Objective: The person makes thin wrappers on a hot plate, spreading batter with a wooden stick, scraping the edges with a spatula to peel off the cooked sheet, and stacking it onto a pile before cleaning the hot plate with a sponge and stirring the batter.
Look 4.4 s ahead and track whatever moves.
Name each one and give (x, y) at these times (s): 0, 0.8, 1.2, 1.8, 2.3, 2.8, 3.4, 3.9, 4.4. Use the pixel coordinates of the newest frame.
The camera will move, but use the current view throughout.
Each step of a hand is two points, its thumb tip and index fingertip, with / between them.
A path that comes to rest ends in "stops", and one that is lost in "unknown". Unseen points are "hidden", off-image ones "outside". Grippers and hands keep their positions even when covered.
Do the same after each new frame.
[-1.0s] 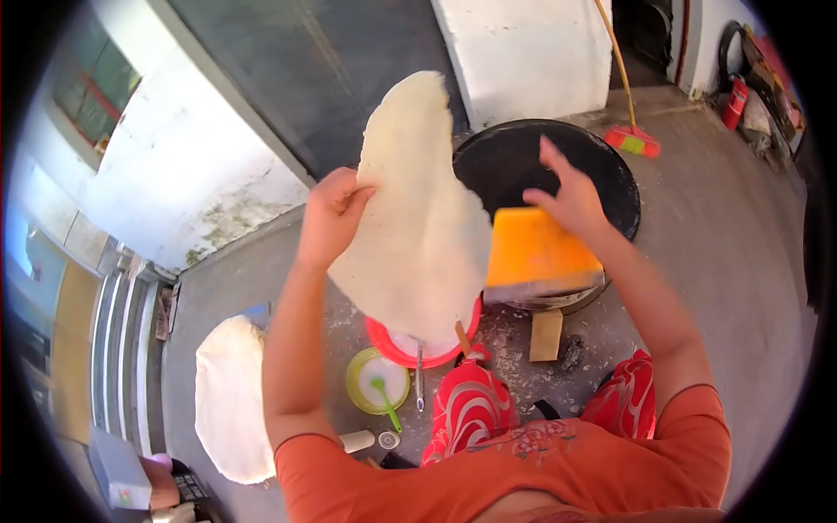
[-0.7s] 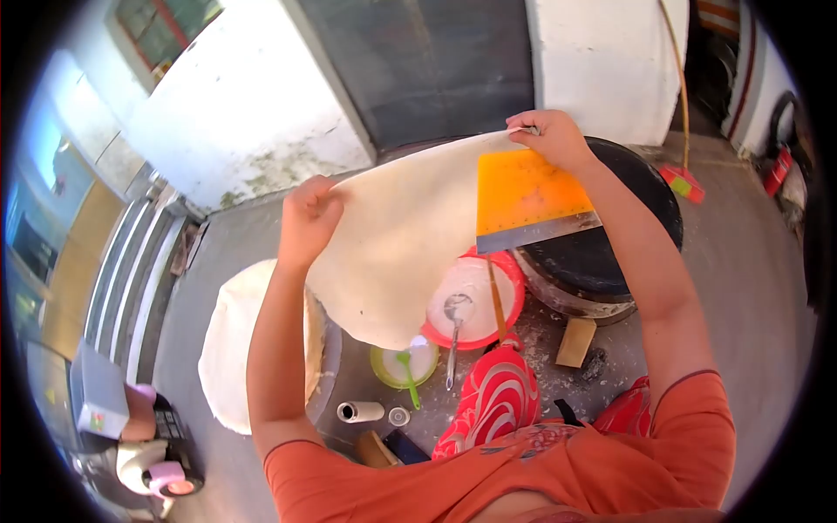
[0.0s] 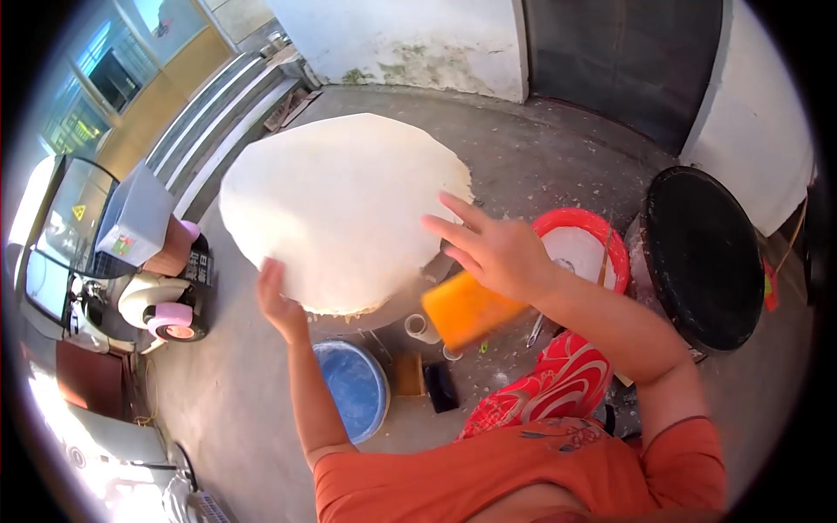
orange plastic scraper: (471, 309) (528, 229) (403, 194) (400, 208) stops
long wooden stick: (605, 259) (605, 259) (605, 259) (605, 259) (710, 220) (673, 271) (597, 290) stops
tan sponge: (637, 361) (637, 361) (637, 361) (637, 361) (637, 361) (637, 361) (641, 358) (638, 348) (725, 244)
left hand: (286, 281)/(281, 263) (422, 309)/(412, 279) (397, 216)/(400, 216) (448, 265)/(449, 257) (516, 316)/(518, 310) (531, 322)/(531, 316) (569, 346)/(564, 317) (591, 336)/(580, 310) (621, 305)/(621, 278)
right hand: (464, 254)/(443, 223) (554, 232)/(539, 230) (552, 251)/(553, 236) (587, 323)/(595, 324) (691, 306)/(696, 295) (680, 337)/(685, 317) (615, 355)/(631, 357) (644, 360)/(660, 343) (729, 255)/(733, 237)

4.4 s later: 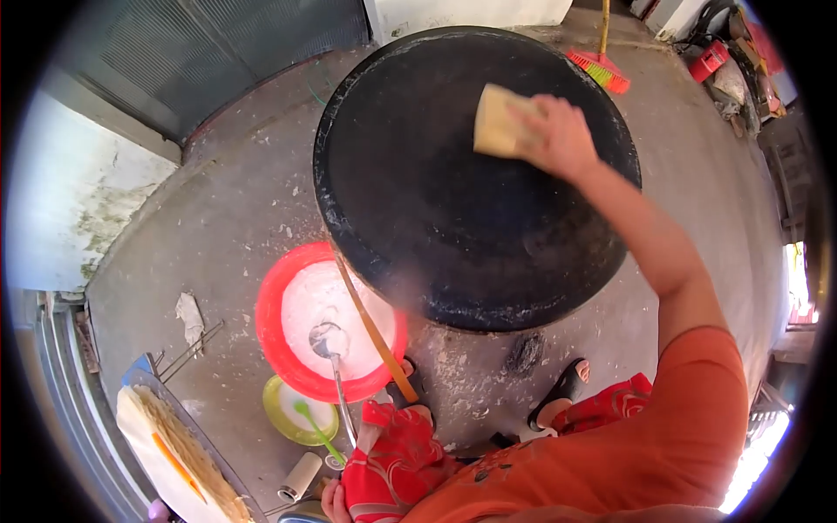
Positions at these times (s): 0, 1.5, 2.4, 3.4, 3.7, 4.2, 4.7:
long wooden stick: (374, 329) (374, 325) (322, 443) (312, 416) (316, 420) (317, 419) (332, 403)
tan sponge: (506, 124) (479, 356) stops
green plastic spoon: (318, 429) (318, 429) (309, 425) (302, 434) (308, 432) (306, 433) (312, 452)
left hand: (354, 515)/(322, 494) outside/(345, 518) (341, 442)/(325, 440) (326, 452)/(333, 450) (333, 457)/(342, 454) (332, 453)/(340, 449) (337, 435)/(334, 431)
right hand: (529, 142)/(516, 109) (408, 392)/(421, 371) (345, 469)/(337, 458) (330, 428)/(321, 423) (336, 433)/(323, 423) (342, 437)/(324, 431) (416, 446)/(391, 436)

